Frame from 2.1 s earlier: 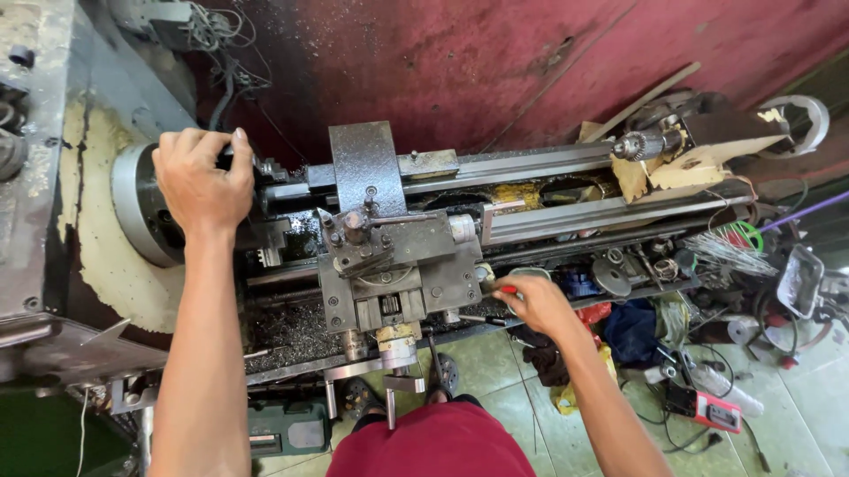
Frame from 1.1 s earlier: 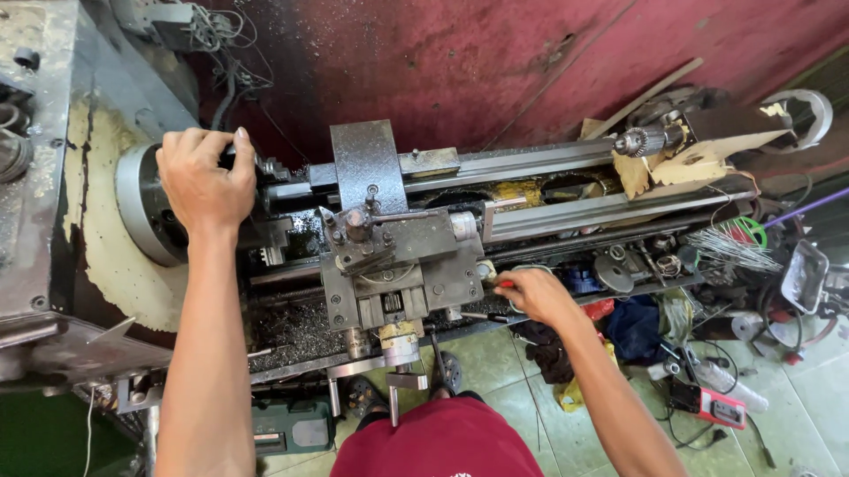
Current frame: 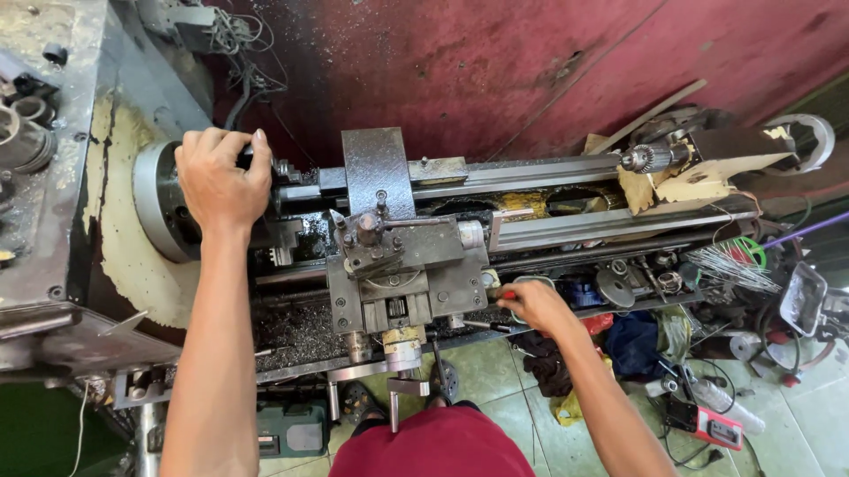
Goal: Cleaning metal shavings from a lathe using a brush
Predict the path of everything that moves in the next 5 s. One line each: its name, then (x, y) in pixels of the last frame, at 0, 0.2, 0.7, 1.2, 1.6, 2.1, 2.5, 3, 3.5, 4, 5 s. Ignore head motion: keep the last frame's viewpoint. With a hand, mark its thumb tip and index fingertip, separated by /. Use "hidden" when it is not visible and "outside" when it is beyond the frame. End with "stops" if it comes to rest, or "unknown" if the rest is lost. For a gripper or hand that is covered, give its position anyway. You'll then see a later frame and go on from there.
red-handled paint brush: (505, 294) (511, 289) (512, 290) (509, 292) (501, 302) (505, 297) (568, 206) (444, 159) (442, 174) (477, 173) (445, 174)
right hand: (498, 304)/(498, 299) (505, 300)/(505, 294) (506, 300)/(504, 293) (504, 307)/(501, 297) (496, 316)/(492, 310) (501, 313)/(497, 304) (579, 212)/(582, 200) (444, 154)/(448, 155) (435, 172)/(441, 175) (473, 170)/(482, 176) (442, 172)/(450, 178)

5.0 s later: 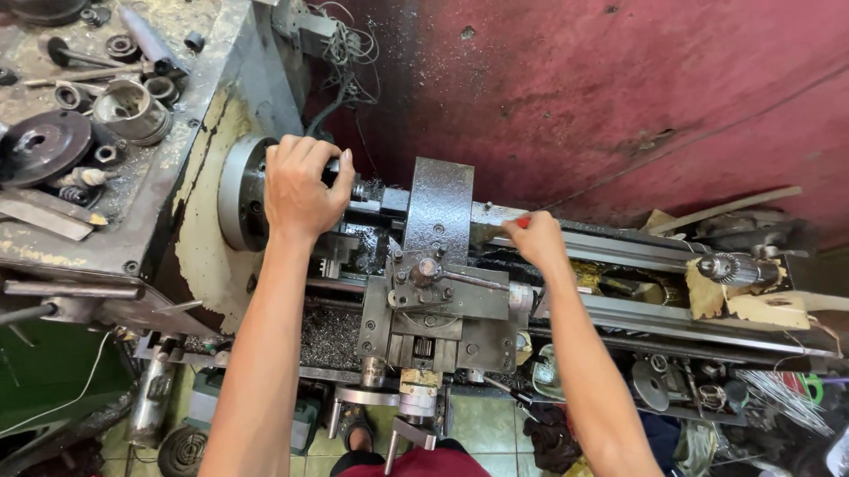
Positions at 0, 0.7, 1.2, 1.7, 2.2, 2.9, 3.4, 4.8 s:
red-handled paint brush: (509, 228) (496, 227) (623, 254) (525, 234) (615, 258) (559, 239) (588, 247) (621, 242)
right hand: (507, 226)/(513, 233) (493, 227)/(498, 240) (628, 249)/(635, 261) (525, 232)/(527, 238) (610, 256)/(624, 270) (560, 236)/(565, 241) (590, 247)/(593, 256) (626, 233)/(632, 238)

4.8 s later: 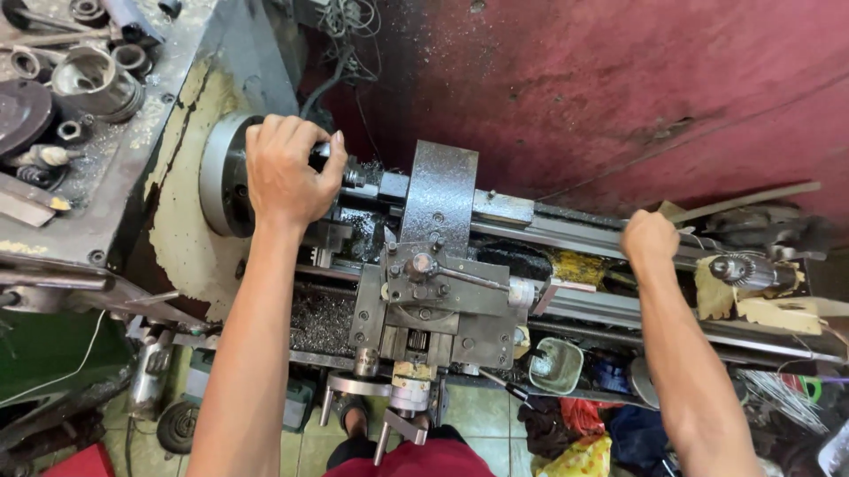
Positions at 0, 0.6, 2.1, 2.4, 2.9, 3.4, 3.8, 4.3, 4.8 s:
red-handled paint brush: (629, 236) (655, 225) (584, 209) (659, 225) (592, 217) (648, 225) (604, 225) (626, 222) (600, 231)
right hand: (635, 226)/(641, 232) (661, 209)/(682, 215) (585, 202)/(594, 210) (663, 200)/(679, 217) (594, 213)/(608, 213) (658, 219)/(670, 225) (608, 221)/(620, 221) (627, 212)/(641, 215) (610, 219)/(610, 227)

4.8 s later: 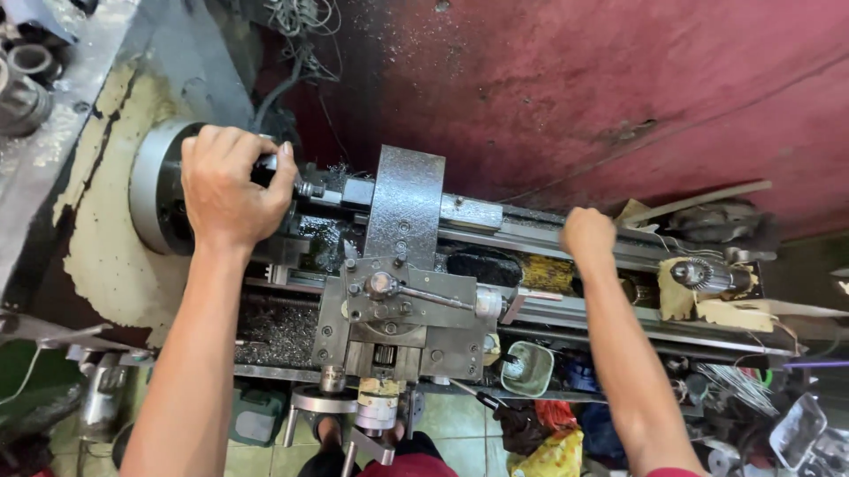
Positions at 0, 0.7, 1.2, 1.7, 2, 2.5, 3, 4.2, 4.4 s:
red-handled paint brush: (568, 235) (626, 242) (536, 214) (600, 242) (547, 223) (598, 236) (582, 286) (655, 300) (602, 287)
right hand: (577, 223)/(578, 231) (637, 235)/(642, 239) (533, 209)/(536, 214) (609, 236)/(613, 244) (545, 224)/(550, 236) (596, 241)/(605, 244) (573, 293)/(578, 298) (656, 298)/(666, 297) (603, 297)/(614, 301)

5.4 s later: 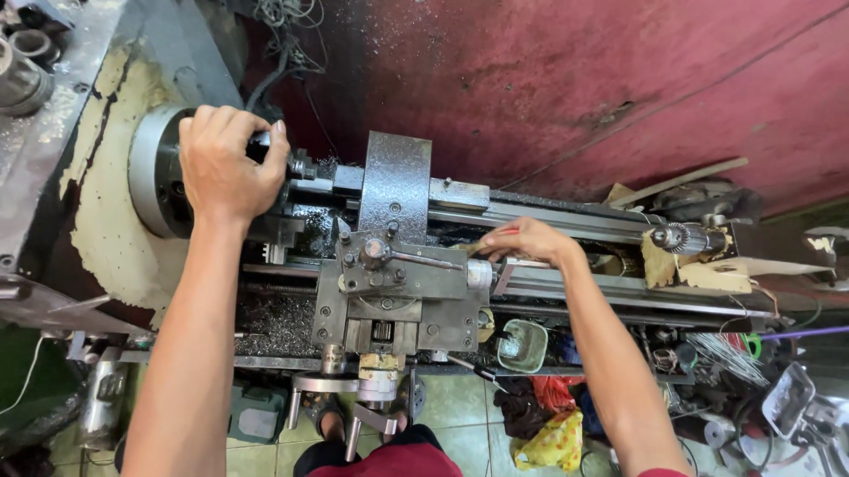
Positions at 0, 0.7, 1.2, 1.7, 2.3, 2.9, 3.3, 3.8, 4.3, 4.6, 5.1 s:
red-handled paint brush: (491, 240) (628, 272) (545, 262) (654, 276) (556, 278) (592, 288) (540, 293) (620, 319) (545, 324) (525, 325) (551, 326)
right hand: (482, 244)/(478, 243) (627, 285)/(637, 281) (526, 259)/(528, 258) (653, 275)/(659, 291) (545, 280)/(540, 274) (577, 286)/(585, 295) (539, 285)/(528, 289) (619, 317)/(622, 315) (540, 325)/(542, 320) (526, 324)/(524, 324) (551, 324)/(555, 323)

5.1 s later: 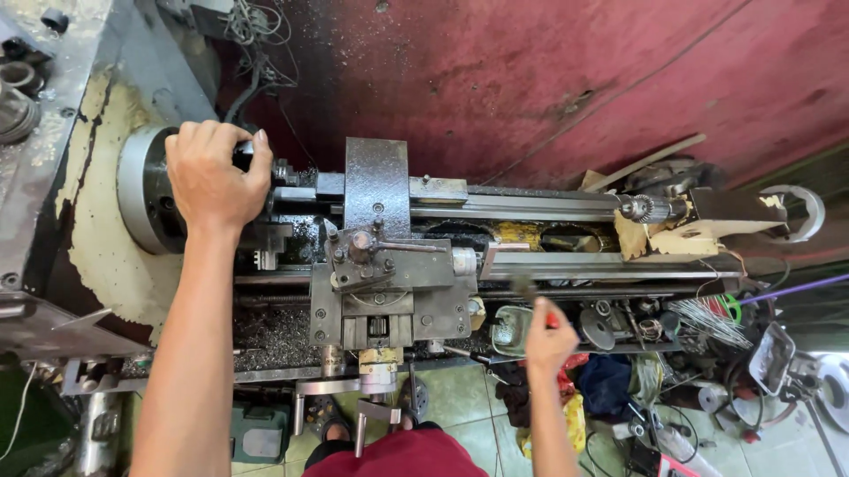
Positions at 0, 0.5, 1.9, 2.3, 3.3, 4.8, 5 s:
red-handled paint brush: (539, 305) (553, 309) (505, 305) (619, 292) (514, 302) (548, 293) (506, 310)
right hand: (539, 302)/(542, 302) (552, 308)/(555, 307) (494, 303)/(490, 307) (616, 291)/(619, 293) (505, 303)/(505, 298) (547, 301)/(550, 294) (498, 311)/(497, 300)

